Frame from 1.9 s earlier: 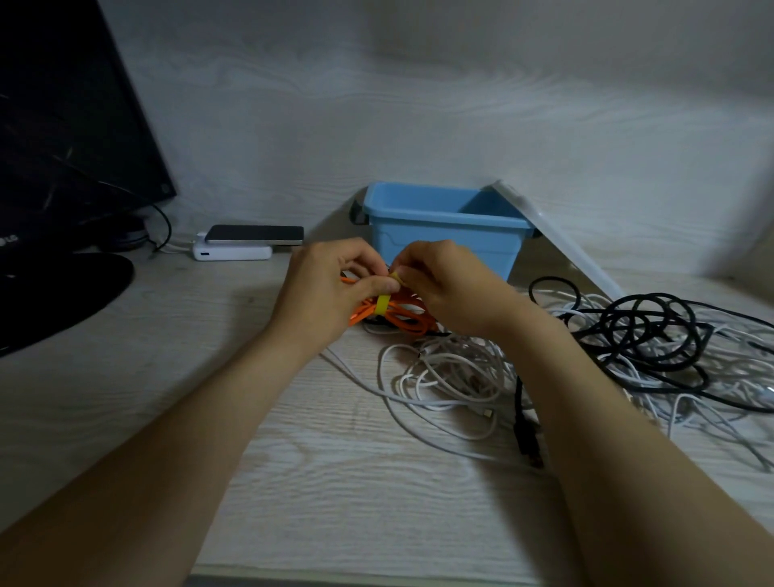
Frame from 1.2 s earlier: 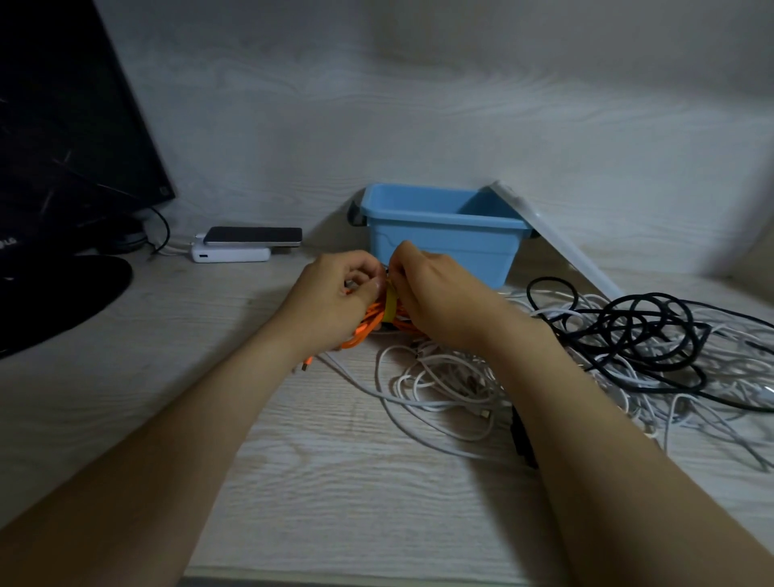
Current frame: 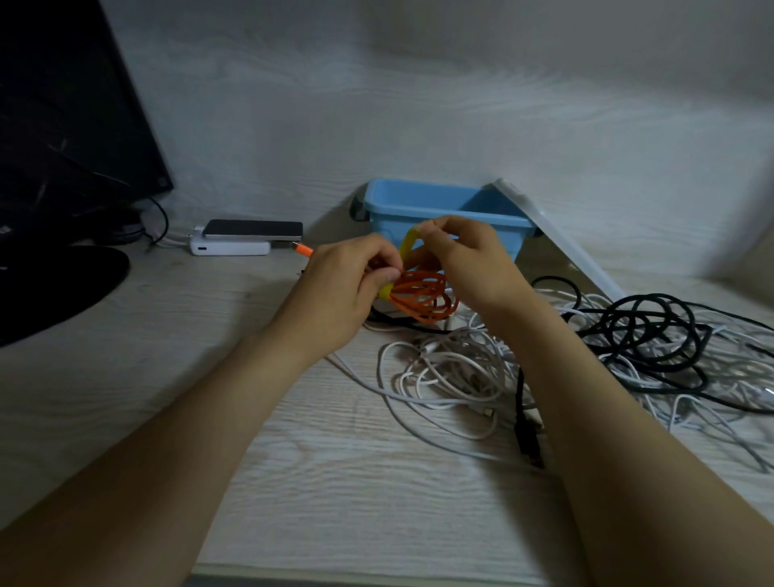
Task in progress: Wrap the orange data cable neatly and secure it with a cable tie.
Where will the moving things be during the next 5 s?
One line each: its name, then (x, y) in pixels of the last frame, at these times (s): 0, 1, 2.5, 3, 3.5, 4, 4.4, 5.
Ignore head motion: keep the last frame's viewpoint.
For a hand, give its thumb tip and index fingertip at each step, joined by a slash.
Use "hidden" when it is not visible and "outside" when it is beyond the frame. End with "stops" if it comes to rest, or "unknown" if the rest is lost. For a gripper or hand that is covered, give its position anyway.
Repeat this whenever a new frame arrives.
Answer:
orange data cable: (411, 292) (366, 221) (413, 274) (398, 267) (412, 263) (383, 244) (390, 238) (389, 258)
yellow cable tie: (406, 246) (419, 228) (419, 268) (407, 259) (396, 250) (376, 249) (375, 247) (395, 247)
left hand: (391, 269)/(395, 269) (413, 251)/(405, 260) (421, 270)/(410, 258) (380, 249)/(384, 245) (380, 259)/(402, 250) (360, 255)/(367, 274) (366, 254)/(381, 276) (381, 263)/(400, 273)
right hand: (419, 227)/(414, 243) (438, 208)/(440, 213) (409, 276)/(416, 277) (389, 242)/(383, 268) (410, 236)/(398, 247) (424, 275)/(397, 236) (385, 267)/(384, 259) (400, 250)/(403, 247)

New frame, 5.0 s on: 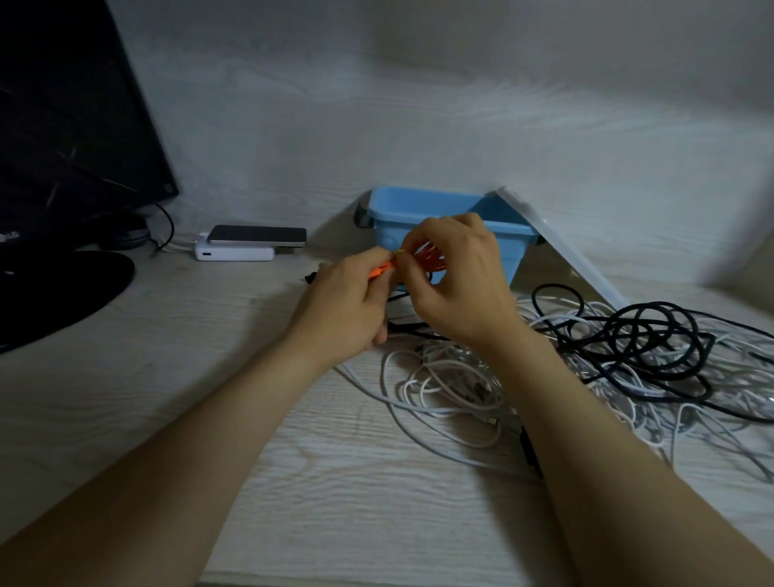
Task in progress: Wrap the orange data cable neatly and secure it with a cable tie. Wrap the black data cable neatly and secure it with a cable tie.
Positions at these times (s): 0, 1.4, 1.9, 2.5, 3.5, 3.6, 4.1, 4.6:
orange data cable: (393, 265) (431, 167) hidden hidden hidden hidden hidden hidden
black data cable: (405, 327) (405, 327) (405, 327) (405, 327) (410, 306) (402, 312) (414, 312) (395, 282)
white data cable: (379, 398) (379, 398) (379, 398) (369, 396) (364, 408) (359, 412) (347, 387) (360, 366)
left hand: (386, 270)/(404, 280) (390, 260)/(404, 261) (358, 271)/(374, 248) (340, 284)/(335, 272) (406, 314)/(390, 285) (393, 314)/(391, 305) (403, 280)/(401, 281) (367, 241)/(385, 210)
right hand: (405, 258)/(407, 255) (472, 185)/(461, 166) (465, 223)/(444, 198) (421, 293)/(416, 273) (453, 238)/(460, 270) (424, 236)/(430, 269) (459, 290)/(471, 286) (443, 296)/(450, 287)

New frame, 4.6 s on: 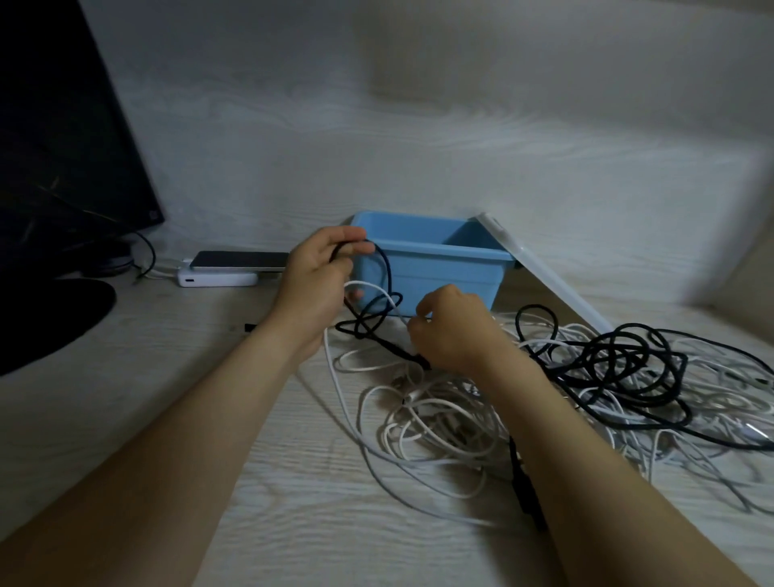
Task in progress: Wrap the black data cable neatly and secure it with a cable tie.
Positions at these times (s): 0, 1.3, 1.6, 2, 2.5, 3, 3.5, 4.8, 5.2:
black data cable: (373, 309) (396, 326) (399, 333) (420, 316) (414, 325) (420, 287) (469, 229) (417, 142) (237, 162)
white data cable: (339, 393) (323, 333) (312, 333) (381, 298) (330, 361) (322, 365) (329, 377) (407, 513) hidden
left hand: (345, 268)/(362, 238) (416, 376)/(413, 344) (421, 365)/(408, 350) (411, 308)/(394, 325) (416, 296)/(406, 304) (428, 301)/(396, 292) (401, 334)/(363, 342) (367, 363)/(392, 276) (403, 334)/(433, 286)
right hand: (421, 322)/(429, 311) (469, 260)/(449, 280) (447, 270)/(469, 274) (507, 214)/(490, 219) (425, 273)/(415, 292) (449, 268)/(434, 294) (569, 226)/(542, 241) (522, 124)/(481, 129) (415, 92)/(366, 160)

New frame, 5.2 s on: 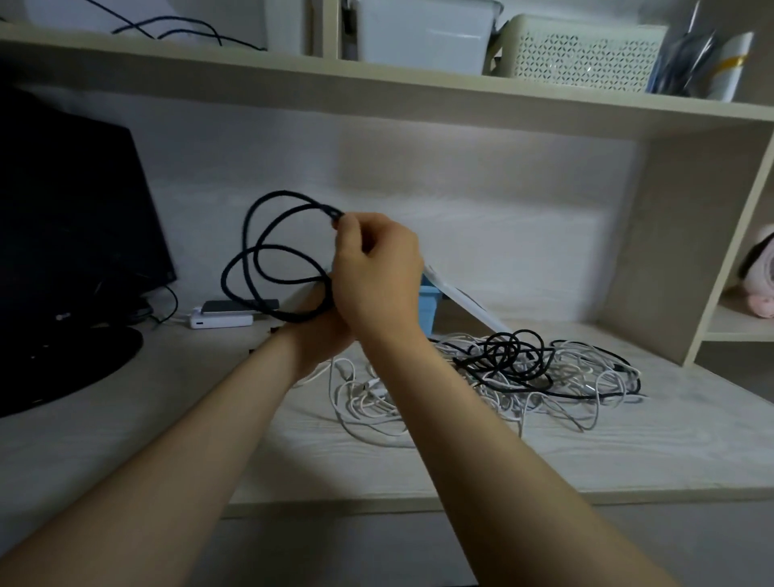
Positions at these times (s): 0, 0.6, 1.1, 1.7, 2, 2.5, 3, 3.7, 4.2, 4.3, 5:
black data cable: (288, 248) (333, 244) (321, 231) (393, 340) (423, 326) (372, 278) (368, 315) (379, 287) (368, 341) (386, 343) (365, 393)
left hand: (358, 326)/(370, 298) (351, 276)/(377, 271) (338, 246)/(357, 254) (399, 296)/(368, 324) (444, 299)/(437, 266) (337, 226)/(364, 247) (375, 249)/(376, 275) (335, 259)/(359, 252) (378, 273)/(394, 288) (409, 300)/(416, 310) (415, 385)/(413, 391)
right hand: (353, 217)/(334, 242) (379, 309)/(376, 293) (431, 355)/(425, 332) (459, 275)/(450, 266) (421, 213)/(412, 191) (398, 287)/(409, 253) (472, 334)/(468, 326) (438, 314)/(428, 318) (475, 330)/(469, 311) (463, 308)/(454, 287) (387, 295)/(418, 309)

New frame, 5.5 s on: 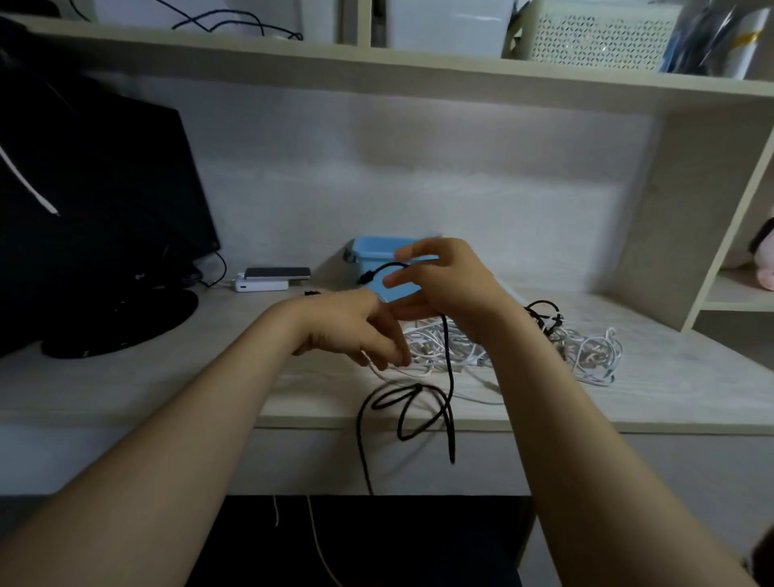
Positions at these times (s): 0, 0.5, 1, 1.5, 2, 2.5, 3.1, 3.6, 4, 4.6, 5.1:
black data cable: (429, 393) (433, 358) (370, 343) (377, 323) (389, 329) (380, 287) (347, 314) (382, 310) (369, 290) (357, 305) (376, 338)
left hand: (398, 360)/(409, 360) (395, 282)/(395, 296) (383, 241)/(386, 249) (388, 293)/(390, 300) (395, 281)/(396, 310) (385, 246)/(385, 261) (362, 286)/(375, 284) (380, 265)/(384, 282) (375, 241)/(378, 257) (368, 262)/(373, 277) (383, 291)/(389, 319)
right hand: (404, 284)/(397, 264) (420, 270)/(404, 259) (382, 354)/(377, 393) (392, 319)/(386, 329) (407, 286)/(408, 308) (400, 317)/(390, 349) (384, 330)/(363, 343) (411, 269)/(402, 304) (391, 323)/(382, 358) (373, 323)/(368, 344) (400, 290)/(389, 294)

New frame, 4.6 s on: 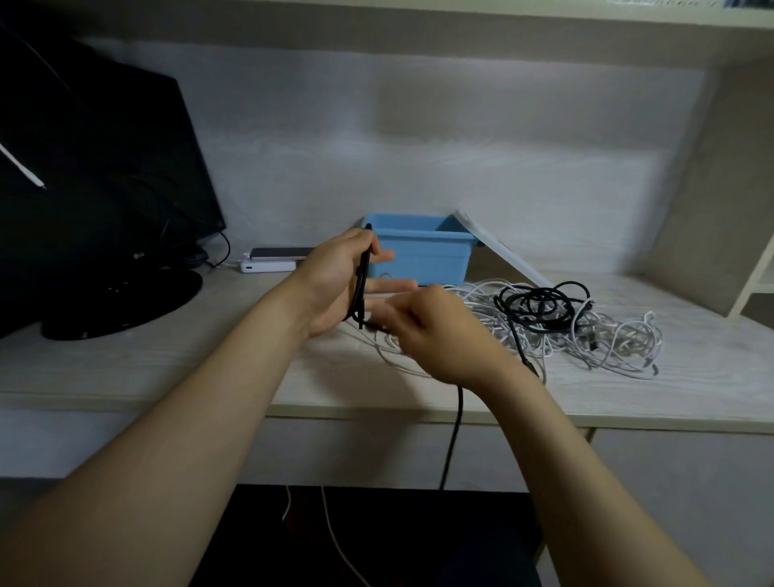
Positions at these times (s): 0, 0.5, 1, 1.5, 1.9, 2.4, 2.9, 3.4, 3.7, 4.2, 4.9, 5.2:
black data cable: (362, 284) (382, 321) (390, 304) (398, 300) (360, 281) (387, 313) (410, 320) (385, 240) (370, 245) (366, 245) (354, 244) (365, 273)
left hand: (375, 236)/(380, 253) (391, 269)/(398, 299) (388, 255)/(377, 273) (396, 246)/(400, 263) (361, 224)/(376, 236) (396, 273)/(410, 291) (417, 246)/(381, 273) (342, 186)/(336, 224) (320, 203)/(329, 238) (319, 198)/(326, 235) (314, 184)/(336, 223) (354, 190)/(371, 226)
right hand: (380, 304)/(374, 328) (411, 267)/(398, 272) (409, 286)/(406, 281) (437, 266)/(417, 294) (393, 401)/(386, 418) (407, 289)/(404, 269) (449, 230)/(431, 312) (436, 262)/(422, 312) (384, 292)/(413, 296) (437, 272)/(409, 267) (417, 324)/(403, 335) (370, 348)/(375, 388)

